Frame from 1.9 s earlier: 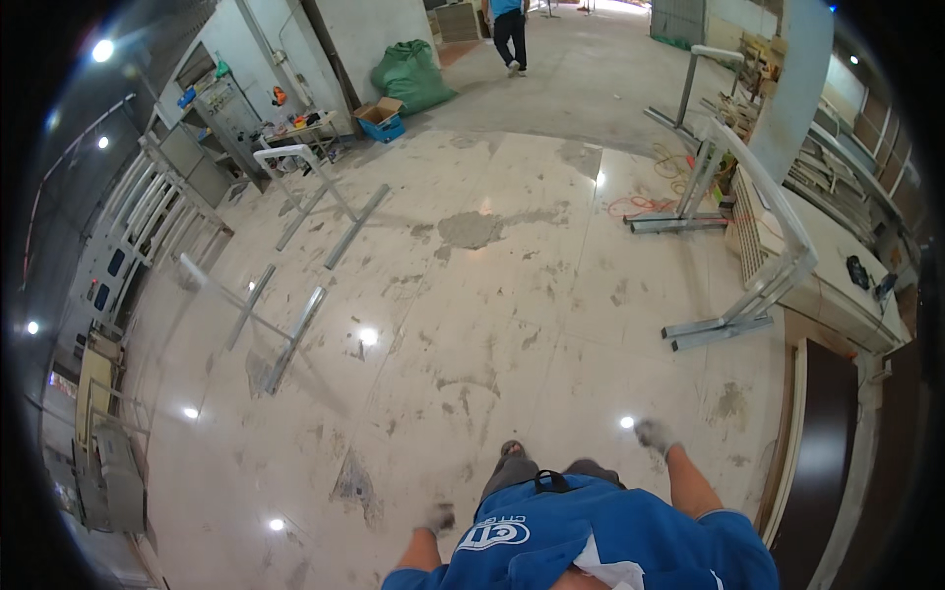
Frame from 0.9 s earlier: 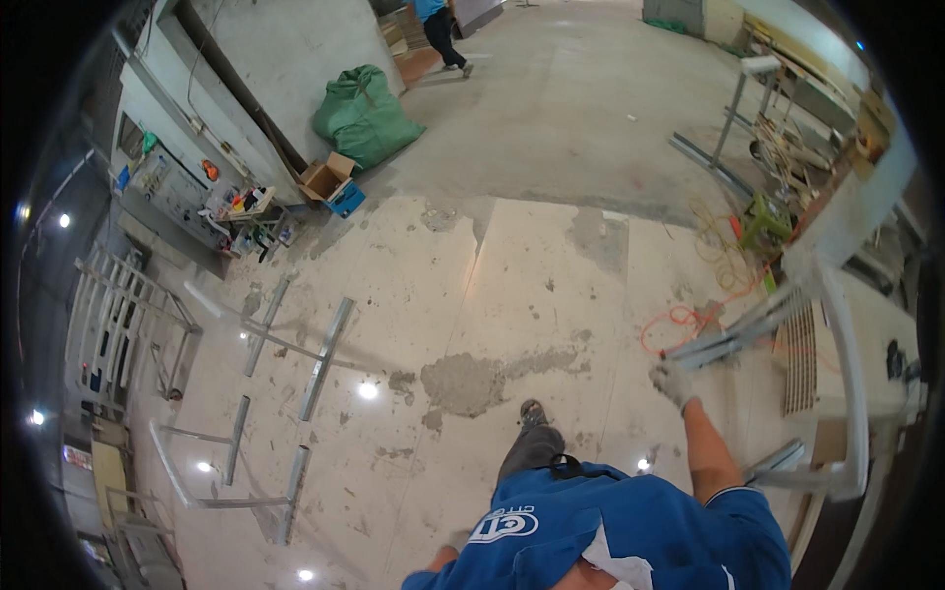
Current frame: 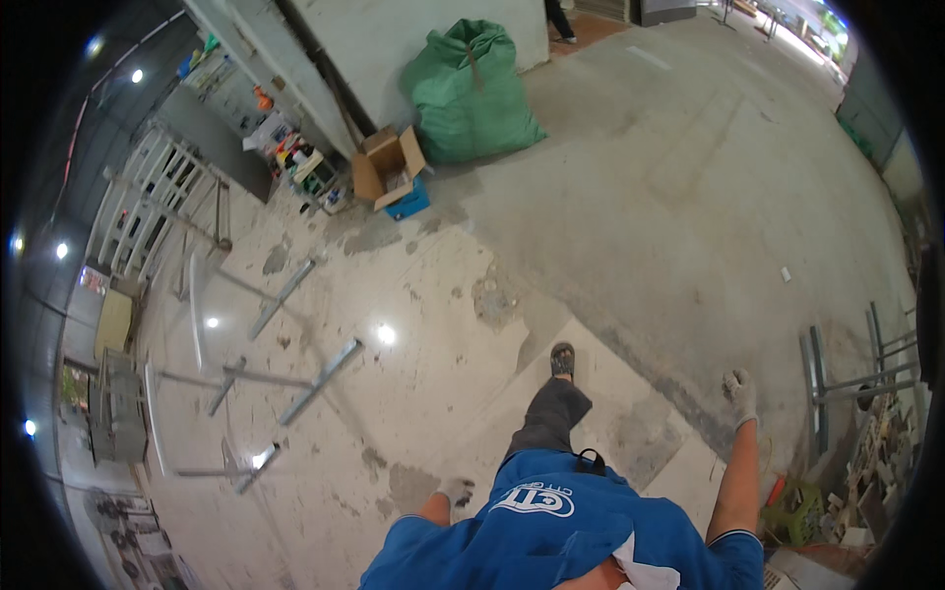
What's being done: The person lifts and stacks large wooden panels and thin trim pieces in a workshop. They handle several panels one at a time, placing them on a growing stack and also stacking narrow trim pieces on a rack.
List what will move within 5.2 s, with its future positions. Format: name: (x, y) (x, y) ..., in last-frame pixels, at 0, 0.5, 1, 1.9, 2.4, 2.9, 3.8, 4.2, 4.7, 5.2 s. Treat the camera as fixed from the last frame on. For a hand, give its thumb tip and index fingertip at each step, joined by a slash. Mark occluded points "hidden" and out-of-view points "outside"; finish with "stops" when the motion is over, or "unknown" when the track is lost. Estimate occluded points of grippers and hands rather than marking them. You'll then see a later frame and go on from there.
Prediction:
left hand: (472, 486)/(478, 481) (546, 187)/(544, 191) (571, 189)/(577, 192) (597, 65)/(596, 68) (571, 29)/(570, 32) (570, 22)/(570, 25) outside outside/(538, 2) outside outside
right hand: (723, 380)/(721, 382) (688, 381)/(686, 390) (698, 120)/(698, 122) (680, 67)/(682, 70) (647, 49)/(650, 50) (640, 33)/(643, 33) (601, 15)/(603, 16) outside outside outside

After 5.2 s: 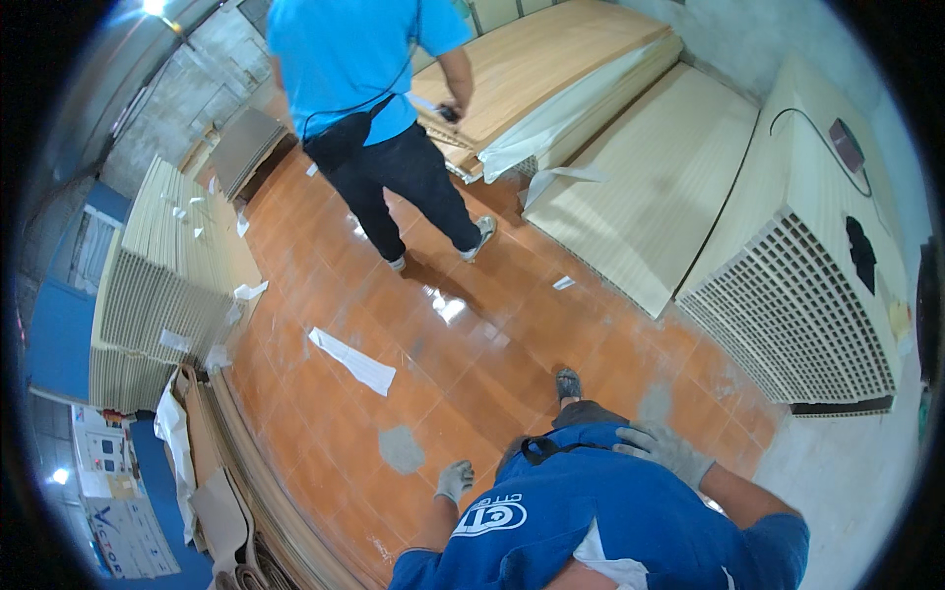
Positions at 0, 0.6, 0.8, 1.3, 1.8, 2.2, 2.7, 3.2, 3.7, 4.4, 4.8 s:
left hand: (465, 459)/(470, 457) (434, 372)/(438, 374) (392, 314)/(395, 317) (405, 281)/(406, 286) (434, 234)/(437, 239) (450, 245)/(451, 253) (463, 272)/(467, 278) (437, 245)/(440, 249) (436, 239)/(439, 244) (443, 228)/(445, 232) (443, 232)/(445, 236)
right hand: (638, 475)/(619, 448) (570, 330)/(550, 311) (528, 287)/(516, 278) (512, 214)/(498, 202) (539, 172)/(528, 170) (524, 157)/(513, 159) (520, 158)/(510, 161) (534, 169)/(521, 167) (538, 178)/(512, 160) (547, 194)/(522, 167) (544, 194)/(522, 172)

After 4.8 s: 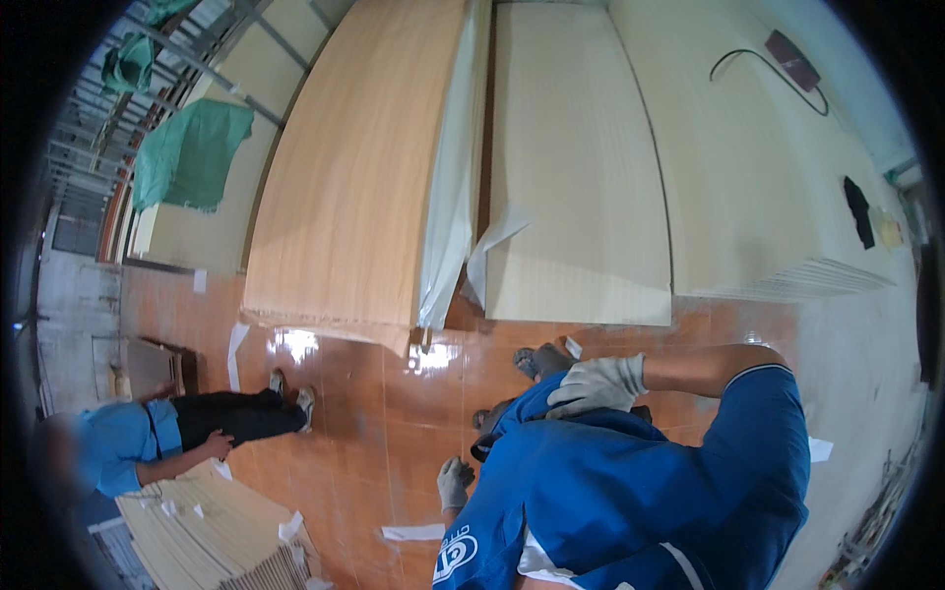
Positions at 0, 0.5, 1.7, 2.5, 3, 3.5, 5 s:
left hand: (459, 461)/(460, 457) (466, 459)/(469, 456) (464, 467)/(465, 465) (465, 477)/(468, 475) (493, 401)/(494, 402) (565, 89)/(586, 93) (790, 119)/(797, 122)
right hand: (597, 425)/(551, 418) (588, 412)/(561, 408) (586, 295)/(594, 277) (618, 386)/(625, 387) (672, 349)/(675, 350) (716, 230)/(717, 229) (833, 109)/(835, 114)

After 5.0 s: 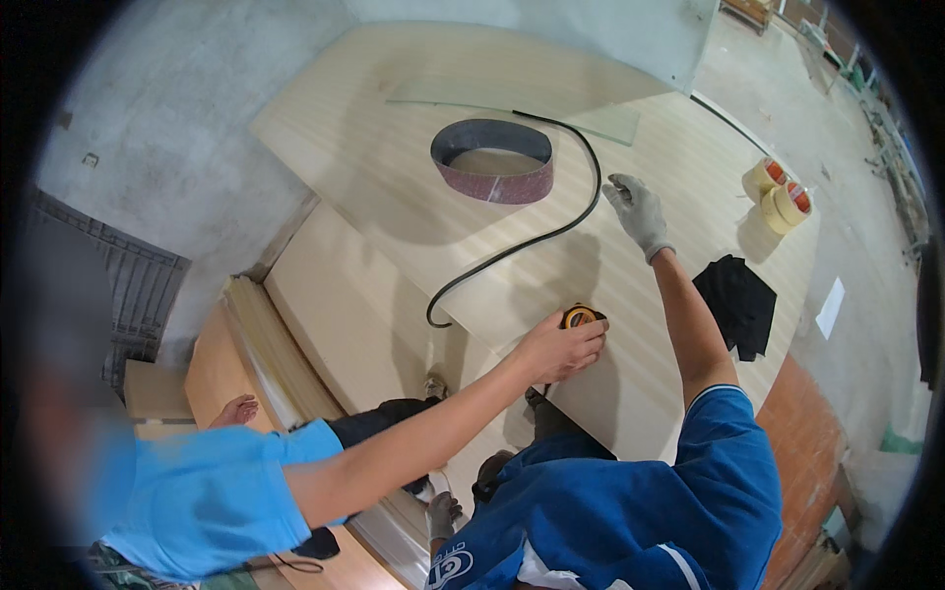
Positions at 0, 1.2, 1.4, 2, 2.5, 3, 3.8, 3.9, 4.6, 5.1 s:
left hand: (565, 321)/(577, 322) (453, 568)/(454, 565) outside outside outside outside outside outside outside outside
right hand: (608, 186)/(614, 178) (503, 434)/(500, 421) (454, 516)/(447, 506) (550, 585)/(551, 576) outside outside outside outside (498, 581)/(504, 572) (517, 585)/(524, 572)

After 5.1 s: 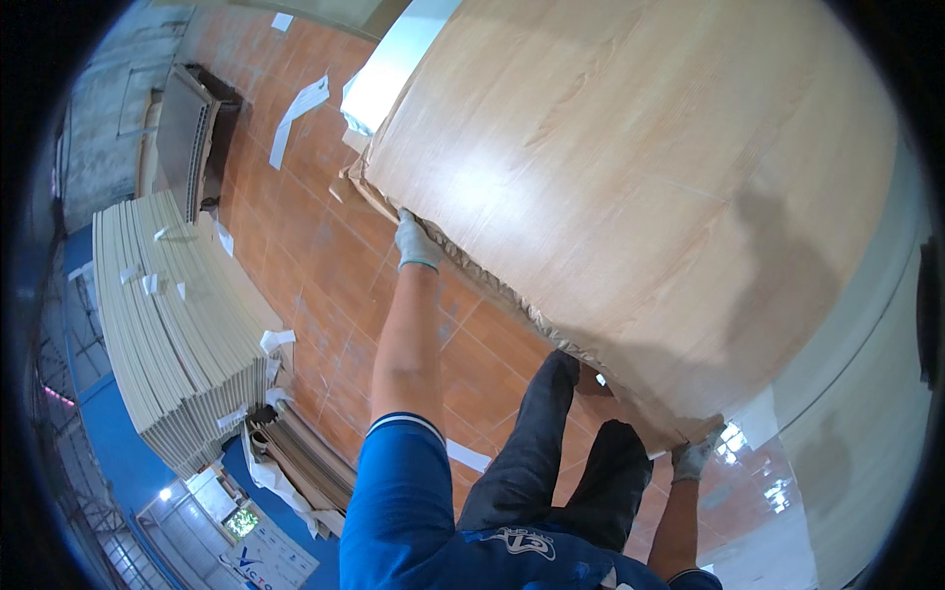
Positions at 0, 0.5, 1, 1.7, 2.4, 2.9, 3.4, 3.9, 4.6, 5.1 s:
left hand: (401, 203)/(419, 206) (433, 236)/(453, 240) (469, 242)/(490, 238) (465, 234)/(498, 231) (440, 217)/(477, 215) (476, 247)/(503, 249) (485, 242)/(507, 243) (494, 224)/(504, 233) (499, 234)/(515, 236) (498, 236)/(515, 240)
right hand: (712, 427)/(707, 412) (725, 468)/(717, 443) (717, 500)/(704, 461) (730, 495)/(730, 456) (712, 442)/(703, 425) (705, 431)/(693, 417) (689, 403)/(675, 390) (676, 380)/(665, 366) stops

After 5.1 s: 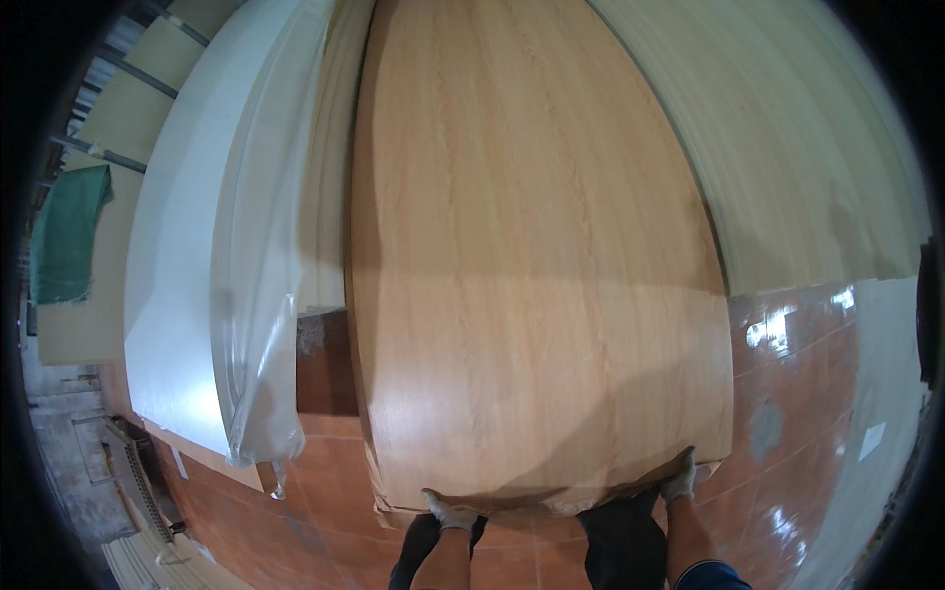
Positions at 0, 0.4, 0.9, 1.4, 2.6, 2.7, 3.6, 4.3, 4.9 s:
white plastic-wrapped panel: (199, 236) (199, 236) (199, 236) (199, 236) (199, 236) (199, 236) (199, 236) (206, 296) (221, 279)
left hand: (425, 489)/(447, 475) (424, 489)/(445, 476) (423, 464)/(443, 457) (415, 429)/(437, 425) (347, 511)/(356, 518) (324, 526)/(333, 535) (155, 427)/(173, 434) (178, 427)/(187, 433) (195, 436)/(206, 432)
right hand: (697, 448)/(676, 441) (696, 449)/(674, 443) (698, 420)/(677, 416) (692, 389)/(672, 388) (605, 461)/(606, 465) (566, 485)/(571, 483) (228, 459)/(247, 466) (243, 434)/(256, 449) (279, 429)/(297, 441)

